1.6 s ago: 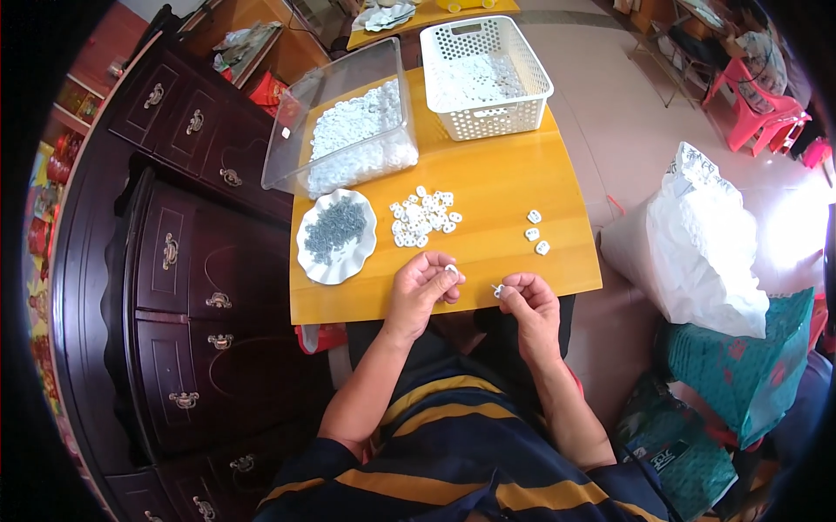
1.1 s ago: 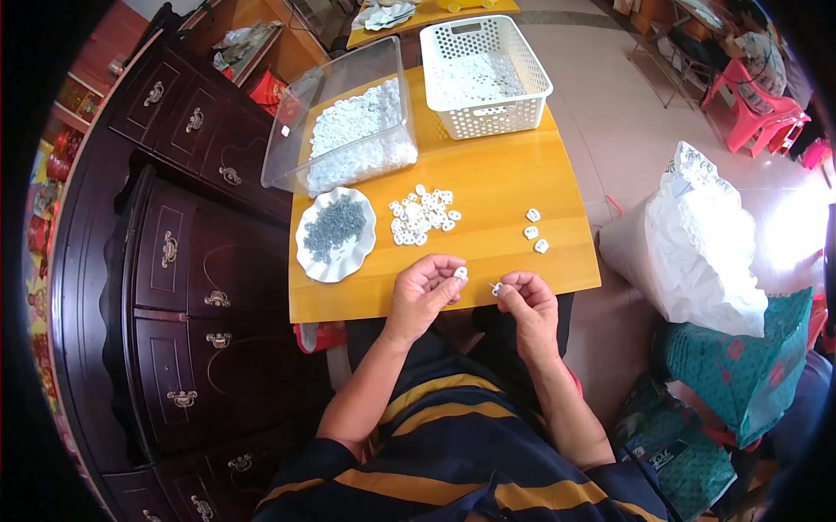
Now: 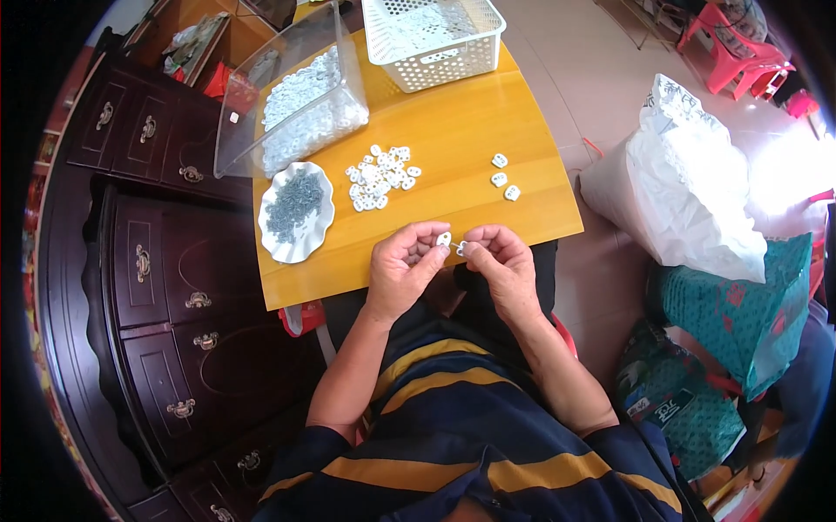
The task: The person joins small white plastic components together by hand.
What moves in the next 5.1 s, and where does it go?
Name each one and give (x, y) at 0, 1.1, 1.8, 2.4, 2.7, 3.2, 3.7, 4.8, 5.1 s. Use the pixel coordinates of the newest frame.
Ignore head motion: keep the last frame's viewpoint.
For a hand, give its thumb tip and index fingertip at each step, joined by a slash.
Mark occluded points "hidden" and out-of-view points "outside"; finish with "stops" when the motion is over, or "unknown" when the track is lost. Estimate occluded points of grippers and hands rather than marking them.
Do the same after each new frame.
white plastic two-hole shell: (444, 240) (453, 247) (428, 252) (455, 246) (458, 249) (459, 248) stops
left hand: (443, 251)/(444, 229) (453, 258)/(456, 237) (439, 264)/(440, 246) (460, 251)/(469, 228) (461, 256)/(465, 233) (461, 255)/(468, 233) (464, 253)/(471, 234) (473, 254)/(471, 234) (472, 253)/(472, 235)
right hand: (471, 247)/(470, 239) (467, 247)/(467, 239) (443, 252)/(433, 253) (472, 238)/(462, 243) (475, 241)/(461, 243) (475, 243)/(463, 245) stops

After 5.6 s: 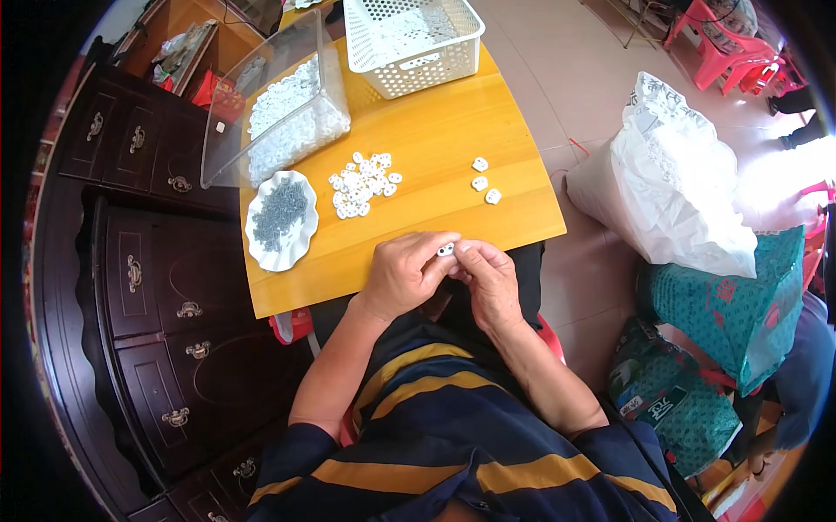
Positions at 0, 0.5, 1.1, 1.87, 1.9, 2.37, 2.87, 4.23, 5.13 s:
white plastic two-hole shell: (445, 249) (446, 251) (453, 222) (462, 188) stops
left hand: (450, 255)/(454, 237) (453, 255)/(455, 240) (452, 217)/(453, 200) (430, 224)/(429, 208) (424, 226)/(423, 210) (398, 220)/(392, 187) (412, 209)/(399, 177) (368, 236)/(355, 209) (368, 262)/(353, 236)
right hand: (463, 247)/(451, 252) (461, 248)/(452, 256) (475, 238)/(464, 239) (485, 364)/(473, 348) (478, 428)/(474, 405) outside (393, 349)/(393, 345) (413, 286)/(408, 291) (371, 229)/(368, 221)

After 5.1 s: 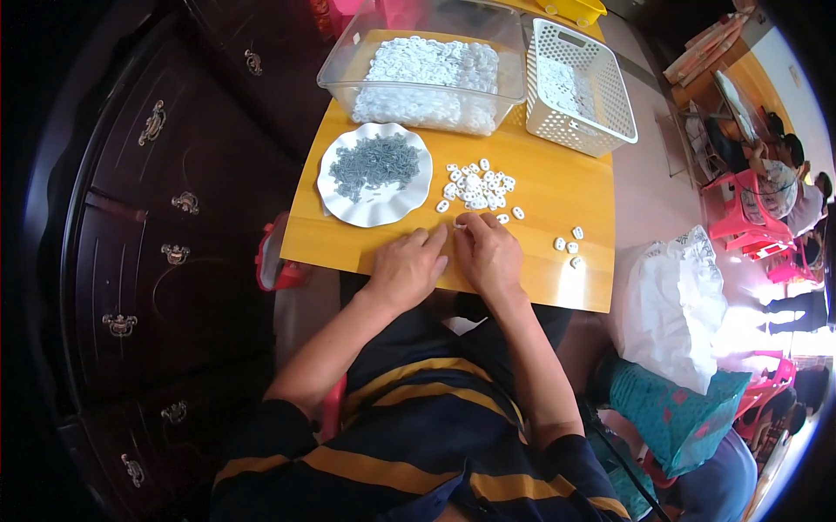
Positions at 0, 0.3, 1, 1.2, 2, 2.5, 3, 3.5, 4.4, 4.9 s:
white plastic two-hole insert: hidden hidden (453, 268) (448, 271) (458, 279) (448, 276) (439, 293) (455, 290) (480, 284) (506, 289)
left hand: (443, 261)/(442, 229) (441, 293)/(441, 269) (442, 267)/(442, 269) (441, 271)/(442, 272) (368, 199)/(362, 197) (351, 193)/(347, 190) (438, 273)/(434, 274) (461, 292)/(462, 290) (461, 268)/(460, 270) (498, 284)/(497, 286)
right hand: (464, 233)/(466, 224) (473, 249)/(474, 242) (450, 273)/(444, 271) (454, 275)/(446, 281) (462, 280)/(461, 282) (451, 275)/(451, 282) (449, 286)/(443, 286) (467, 289)/(457, 297) (485, 284)/(483, 278) (508, 296)/(508, 289)

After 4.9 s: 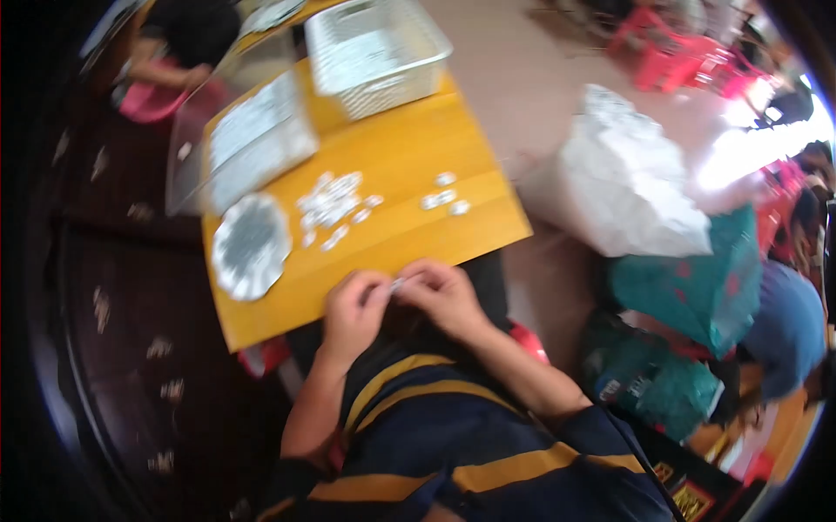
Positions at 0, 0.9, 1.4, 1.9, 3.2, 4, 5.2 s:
white plastic two-hole shell: (329, 243) (329, 243) (329, 243) (319, 254) (360, 282) (370, 281) (388, 290)
left hand: (381, 284)/(383, 285) (386, 291)/(385, 292) (347, 274)/(342, 256) (320, 256)/(314, 251) (364, 287)/(363, 273) (372, 287)/(372, 270) (386, 299)/(390, 280)

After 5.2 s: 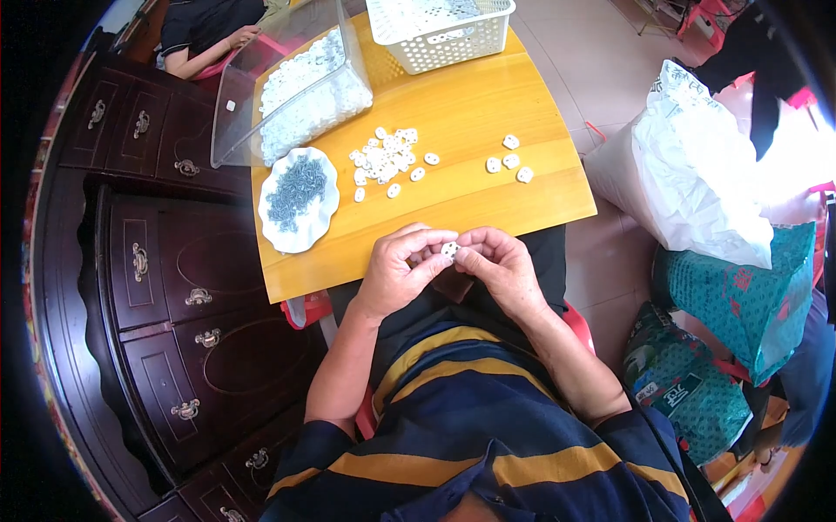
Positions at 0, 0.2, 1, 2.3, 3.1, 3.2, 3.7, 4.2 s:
white plastic two-hole shell: (449, 249) (450, 252) (455, 252) (460, 246) (472, 201) (478, 197) (510, 177) (510, 177)
left hand: (446, 259)/(453, 239) (447, 261)/(456, 241) (457, 260)/(460, 235) (462, 252)/(468, 234) (479, 203)/(477, 195) (488, 198)/(488, 187) (388, 199)/(388, 183) (389, 195)/(385, 188)
right hand: (462, 251)/(457, 246) (459, 254)/(453, 251) (470, 244)/(459, 252) (474, 241)/(467, 248) (495, 230)/(486, 247) (499, 227)/(490, 247) (500, 223)/(492, 245) (495, 229)/(489, 253)

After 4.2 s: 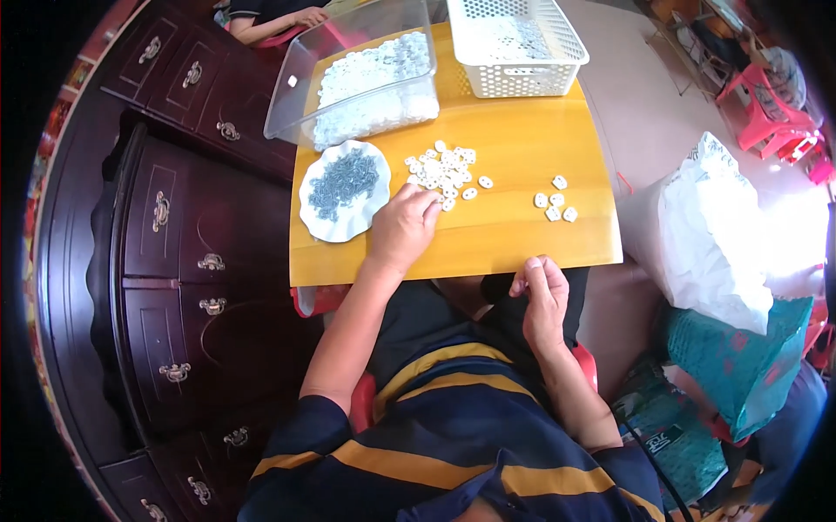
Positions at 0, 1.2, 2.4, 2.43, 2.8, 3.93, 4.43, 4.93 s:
white plastic two-hole insert: hidden (439, 291) hidden hidden hidden (496, 280) stops
left hand: (437, 206)/(435, 199) (349, 214)/(349, 211) (420, 274)/(411, 267) (424, 278)/(415, 272) (446, 288)/(438, 280) (486, 279)/(483, 274) (483, 272)/(482, 271) (486, 277)/(487, 277)
right hand: (534, 259)/(523, 280) (444, 290)/(440, 285) (440, 281)/(435, 283) (440, 281)/(435, 285) (457, 285)/(450, 290) (505, 269)/(498, 277) (501, 271)/(497, 267) (498, 277)/(497, 272)

